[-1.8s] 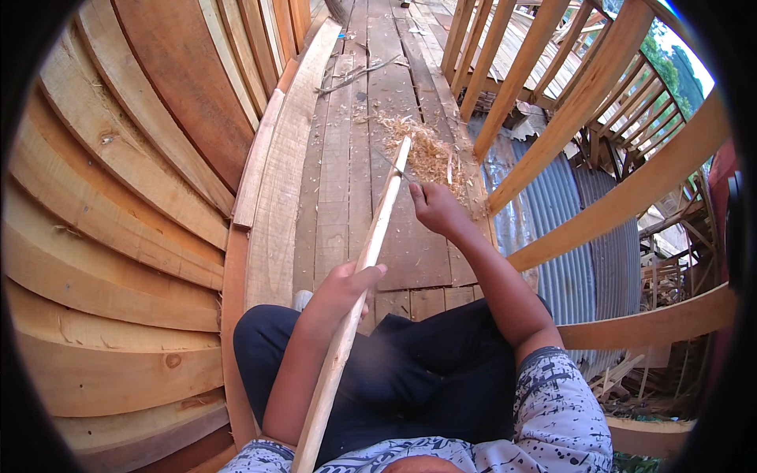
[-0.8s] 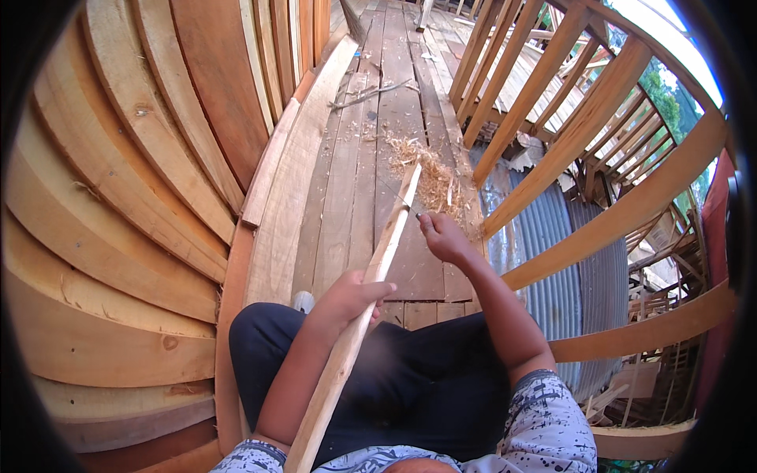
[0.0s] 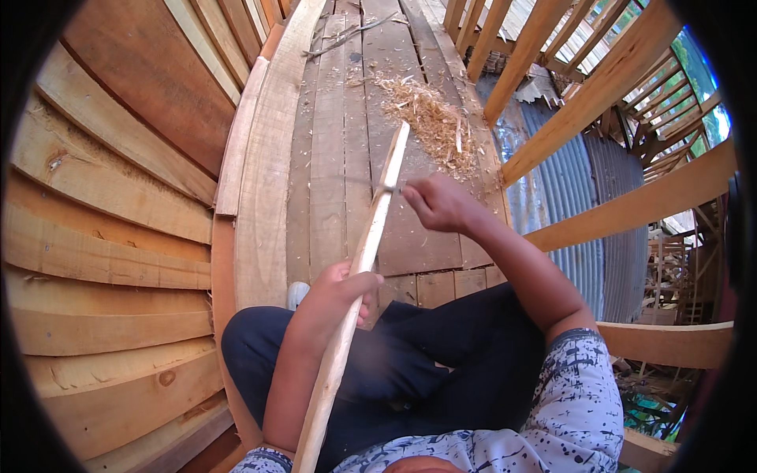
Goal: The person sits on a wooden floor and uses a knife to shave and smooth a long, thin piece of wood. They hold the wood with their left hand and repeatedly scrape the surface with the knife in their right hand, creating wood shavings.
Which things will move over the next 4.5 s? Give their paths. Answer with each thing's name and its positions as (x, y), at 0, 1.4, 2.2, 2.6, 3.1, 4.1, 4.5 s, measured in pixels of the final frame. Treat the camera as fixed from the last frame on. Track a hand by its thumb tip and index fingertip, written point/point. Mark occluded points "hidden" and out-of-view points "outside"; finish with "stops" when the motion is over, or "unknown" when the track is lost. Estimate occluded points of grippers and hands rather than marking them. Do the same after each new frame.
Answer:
metal-bladed knife: (388, 188) (414, 148) (417, 155) (392, 188) (376, 188) (388, 160) (376, 179)
right hand: (413, 179)/(424, 191) (409, 167)/(425, 180) (431, 162)/(444, 175) (415, 179)/(426, 187) (403, 182)/(421, 190) (403, 173)/(419, 186) (408, 170)/(421, 181)

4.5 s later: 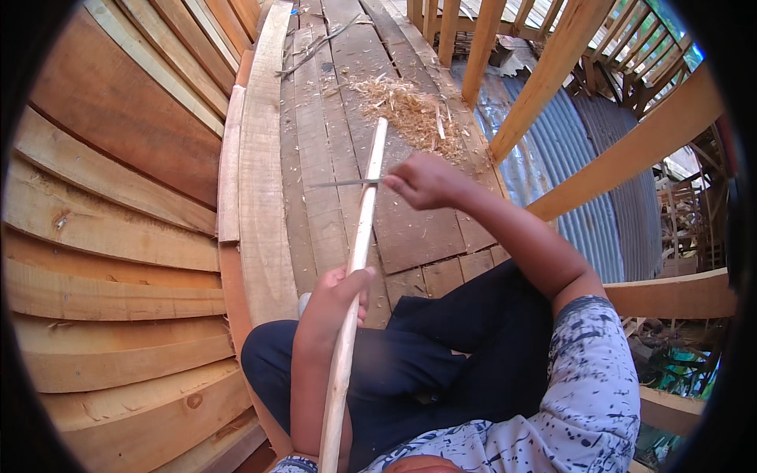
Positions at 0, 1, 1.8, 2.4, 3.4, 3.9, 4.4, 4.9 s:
long pale wooden stick: (352, 287) (354, 289) (360, 291) (361, 296) (352, 296) (352, 298) (356, 298) (369, 295)
metal-bladed knife: (364, 181) (387, 165) (386, 170) (405, 125) (375, 173) (378, 170) (393, 146) (437, 126)
left hand: (372, 271)/(367, 281) (382, 271)/(376, 283) (388, 275)/(381, 286) (385, 280)/(377, 288) (376, 285)/(366, 289) (378, 286)/(368, 293) (380, 288)/(373, 295) (387, 297)/(379, 305)
right hand: (394, 166)/(410, 174) (404, 160)/(422, 174) (398, 162)/(418, 170) (411, 137)/(428, 149) (393, 166)/(414, 172) (395, 156)/(412, 169) (400, 149)/(416, 158) (443, 125)/(457, 137)

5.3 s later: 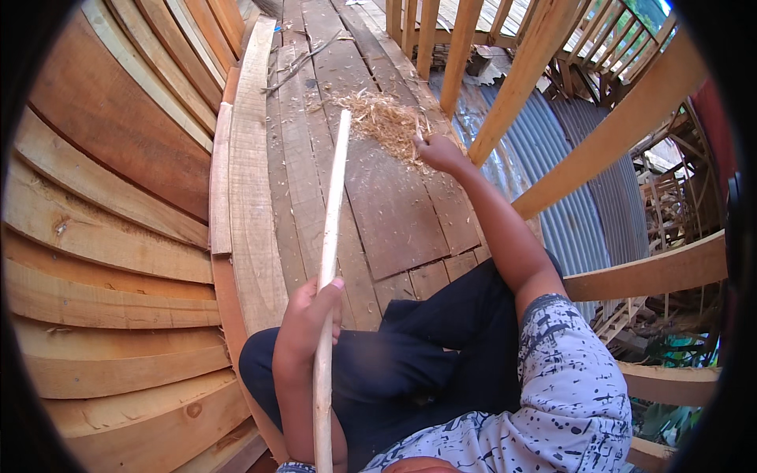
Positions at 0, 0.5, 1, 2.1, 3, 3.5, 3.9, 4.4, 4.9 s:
long pale wooden stick: (325, 284) (329, 298) (331, 297) (323, 302) (317, 296) (319, 301) (316, 301) (322, 308) (317, 308)
metal-bladed knife: (419, 134) (402, 137) (403, 126) (337, 245) (327, 252) (350, 202) (382, 173) (325, 235) (397, 145)
left hand: (342, 282)/(343, 290) (346, 289)/(346, 271) (333, 285)/(353, 269) (318, 270)/(335, 286) (308, 264)/(328, 279) (322, 257)/(338, 271) (303, 254)/(327, 274) (314, 260)/(335, 277) (306, 253)/(332, 272)
right hand: (413, 139)/(426, 149) (398, 140)/(410, 153) (402, 131)/(412, 153) (357, 215)/(367, 232) (346, 222)/(364, 240) (369, 179)/(381, 190) (391, 159)/(392, 180) (350, 205)/(367, 221) (394, 140)/(403, 167)

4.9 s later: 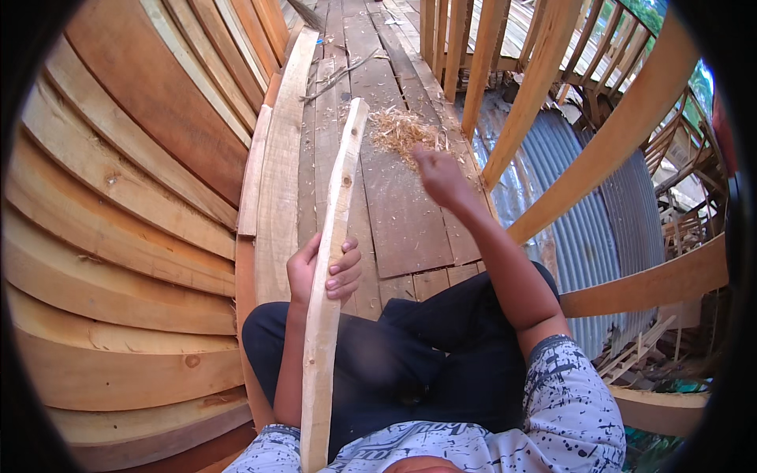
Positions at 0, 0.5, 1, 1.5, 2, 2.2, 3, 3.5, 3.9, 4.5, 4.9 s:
long pale wooden stick: (325, 281) (346, 266) (397, 248) (342, 269) (347, 297) (344, 307) (293, 300) (312, 292) (344, 309) (338, 311) (342, 301)
metal-bladed knife: (414, 154) (365, 161) (444, 102) (433, 146) (426, 152) (426, 154) (427, 156) (421, 159) (375, 200) (344, 268) (369, 227)
left hand: (324, 233)/(343, 250) (334, 243)/(361, 261) (375, 288)/(414, 281) (353, 230)/(376, 232) (353, 285)/(365, 278) (357, 300)/(361, 296) (298, 284)/(318, 281) (310, 261)/(346, 255) (336, 279)/(361, 285) (334, 282)/(355, 294) (336, 284)/(356, 295)
right hand: (411, 148)/(419, 174) (352, 177)/(364, 210) (424, 112)/(429, 145) (433, 142)/(430, 161) (428, 157)/(426, 172) (428, 159)/(426, 174) (427, 160)/(425, 175) (422, 164)/(423, 180) (389, 212)/(387, 211) (368, 251)/(379, 253) (381, 228)/(393, 239)

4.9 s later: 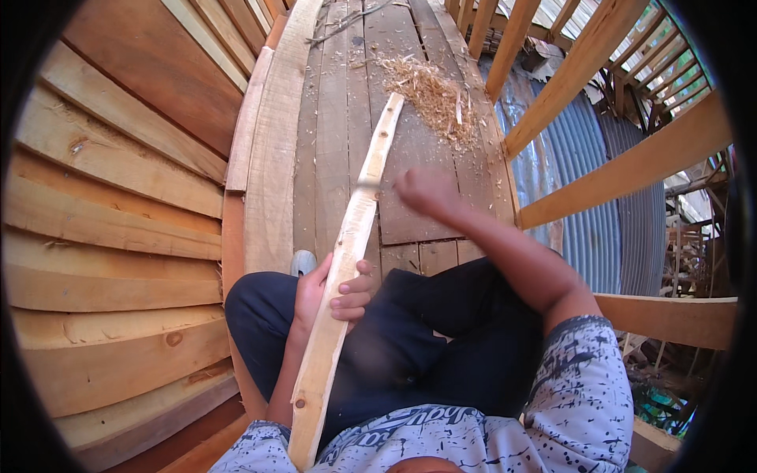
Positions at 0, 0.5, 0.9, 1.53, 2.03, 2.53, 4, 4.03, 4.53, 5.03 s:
metal-bladed knife: (376, 184) (354, 220) (348, 231) (340, 238) (383, 183) (367, 199) (379, 167) (382, 168) (369, 187) (363, 188)
right hand: (391, 188)/(403, 201) (378, 201)/(392, 214) (371, 213)/(393, 225) (365, 232)/(387, 232) (390, 194)/(414, 199) (382, 193)/(405, 197) (384, 179)/(405, 186) (386, 177)/(407, 183) (393, 178)/(406, 181) (377, 195)/(395, 195)

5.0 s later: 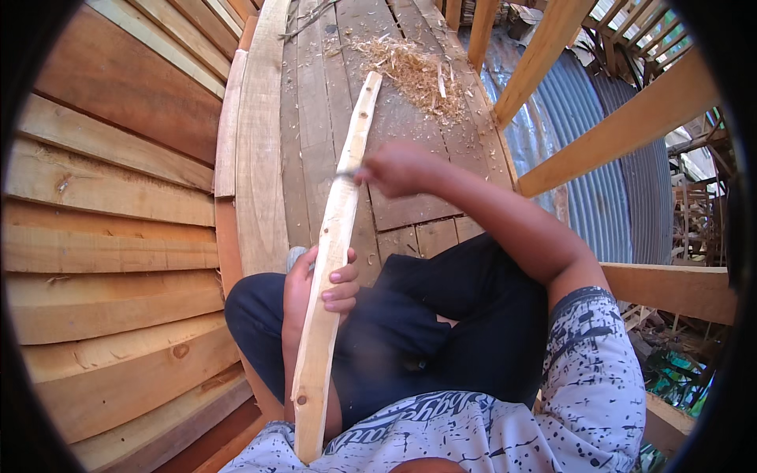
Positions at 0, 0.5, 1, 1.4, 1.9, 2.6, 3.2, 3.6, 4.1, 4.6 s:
long pale wooden stick: (329, 263) (331, 262) (335, 262) (333, 268) (328, 265) (335, 271) (345, 262) (345, 275) (338, 272) (340, 268)
metal-bladed knife: (348, 174) (353, 152) (359, 147) (351, 183) (333, 205) (364, 150) (390, 117) (387, 123) (343, 221) (355, 176)
left hand: (319, 246)/(353, 255) (320, 245)/(352, 255) (323, 242)/(355, 252) (321, 239)/(352, 250) (329, 241)/(352, 241) (332, 250)/(355, 252) (342, 252)/(363, 254) (327, 239)/(369, 255) (325, 243)/(362, 257) (323, 242)/(359, 254)
right hand: (363, 179)/(383, 177) (365, 163)/(378, 165) (373, 155)/(387, 157) (365, 183)/(383, 179) (344, 194)/(366, 194) (364, 163)/(385, 167) (401, 126)/(417, 139) (397, 129)/(411, 140) (366, 212)/(389, 210) (370, 184)/(393, 184)

